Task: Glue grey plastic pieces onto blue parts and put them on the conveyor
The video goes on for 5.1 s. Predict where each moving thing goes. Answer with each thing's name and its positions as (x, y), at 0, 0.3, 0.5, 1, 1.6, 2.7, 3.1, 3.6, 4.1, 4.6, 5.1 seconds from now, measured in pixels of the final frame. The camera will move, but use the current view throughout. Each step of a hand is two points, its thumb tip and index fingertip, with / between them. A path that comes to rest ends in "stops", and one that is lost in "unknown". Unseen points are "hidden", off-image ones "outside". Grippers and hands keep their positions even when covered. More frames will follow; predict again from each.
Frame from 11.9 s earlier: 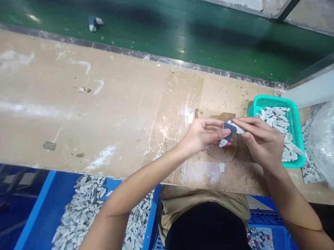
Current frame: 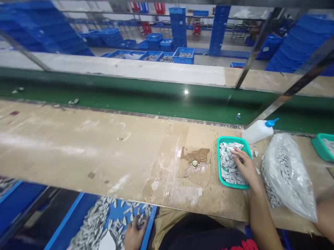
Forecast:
blue plastic part: (239, 116) (239, 116) (239, 116) (239, 116) hidden (196, 148) (194, 160) (188, 157) (183, 155) (178, 145) (181, 145)
small grey plastic piece: hidden hidden hidden hidden hidden hidden hidden (203, 157) (201, 159) (194, 162) (193, 162)
handful of grey plastic pieces: (140, 222) (138, 219) (117, 240) (230, 156) hidden hidden hidden hidden hidden hidden hidden
left hand: (146, 219)/(142, 217) (145, 217)/(144, 221) (118, 227)/(129, 230) (234, 159)/(232, 159) (227, 119)/(225, 117) (188, 148)/(187, 143) (194, 158)/(196, 154) (199, 162)/(199, 155) (196, 158)/(196, 153) (184, 143)/(189, 140) (184, 144)/(189, 141)
right hand: (233, 155)/(229, 152) (236, 155)/(232, 150) (239, 155)/(235, 148) (241, 159)/(234, 148) (234, 161)/(228, 151) (237, 153)/(235, 155) (229, 154)/(227, 150) (202, 159)/(205, 155) (199, 162)/(200, 158) (196, 166)/(196, 164) (196, 166)/(194, 164)

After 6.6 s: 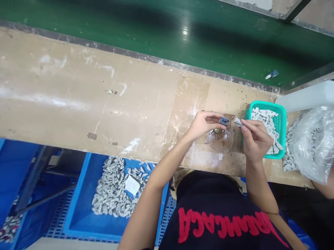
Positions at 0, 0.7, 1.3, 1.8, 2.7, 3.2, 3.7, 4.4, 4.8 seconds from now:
blue plastic part: (224, 122) (223, 126) (218, 122) (215, 127) (190, 67) (182, 58) stops
blue plastic part: (273, 74) (273, 74) (273, 74) (273, 74) (273, 74) (291, 52) (333, 103) (204, 118) (205, 116)
small grey plastic piece: (238, 122) (227, 122) (228, 119) (226, 124) hidden hidden hidden hidden hidden
left hand: (228, 129)/(225, 120) (229, 134)/(226, 123) (226, 126)/(225, 122) (224, 123)/(221, 127) (204, 66)/(195, 59) (226, 67)/(229, 61) (228, 99)/(227, 96) (214, 103)/(214, 101) (216, 104)/(218, 102)
right hand: (242, 126)/(243, 120) (233, 130)/(228, 122) (234, 125)/(229, 115) (235, 126)/(221, 117) (248, 119)/(248, 118) (269, 112)/(262, 110) unknown

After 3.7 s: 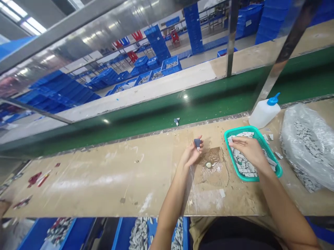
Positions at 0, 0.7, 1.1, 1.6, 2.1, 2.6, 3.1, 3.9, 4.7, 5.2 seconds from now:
blue plastic part: (198, 143) (172, 160) (178, 158) (183, 155) (183, 153) (195, 152) (204, 160) (209, 158) (217, 164) (218, 161)
small grey plastic piece: hidden (207, 163) (207, 164) (205, 164) (206, 160) (208, 156) (208, 158) (207, 156) hidden hidden
left hand: (198, 140)/(201, 137) (190, 146)/(192, 144) (193, 146)/(197, 143) (194, 145)/(197, 142) (194, 149)/(195, 146) (203, 154)/(202, 150) (211, 167)/(210, 158) (211, 164)/(210, 155) (213, 167)/(216, 161) (211, 164)/(215, 162)

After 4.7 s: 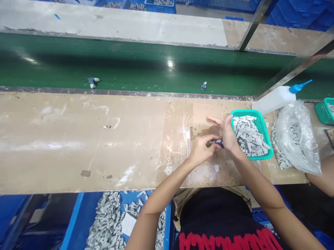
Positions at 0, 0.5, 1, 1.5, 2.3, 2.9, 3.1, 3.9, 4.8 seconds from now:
blue plastic part: (219, 143) (219, 140) (212, 133) (206, 132) (167, 103) (140, 83) (140, 83) (140, 83) hidden
blue plastic part: (204, 86) (204, 86) (204, 86) (204, 86) (204, 86) (215, 75) (247, 92) (195, 123) (201, 123)
small grey plastic piece: hidden hidden hidden hidden hidden hidden hidden (214, 138) (206, 142)
left hand: (217, 145)/(224, 140) (213, 142)/(219, 141) (206, 134)/(205, 128) (203, 132)/(202, 127) (163, 81)/(159, 77) (176, 89)/(177, 84) (195, 111)/(195, 106) (202, 121)/(202, 114) (201, 120)/(207, 116)
right hand: (230, 116)/(206, 117) (221, 114)/(204, 123) (221, 129)/(210, 120) (209, 132)/(202, 123) (239, 137)/(237, 133) (252, 134)/(251, 125) (256, 135)/(254, 126) (218, 139)/(213, 135) (209, 144)/(208, 141)

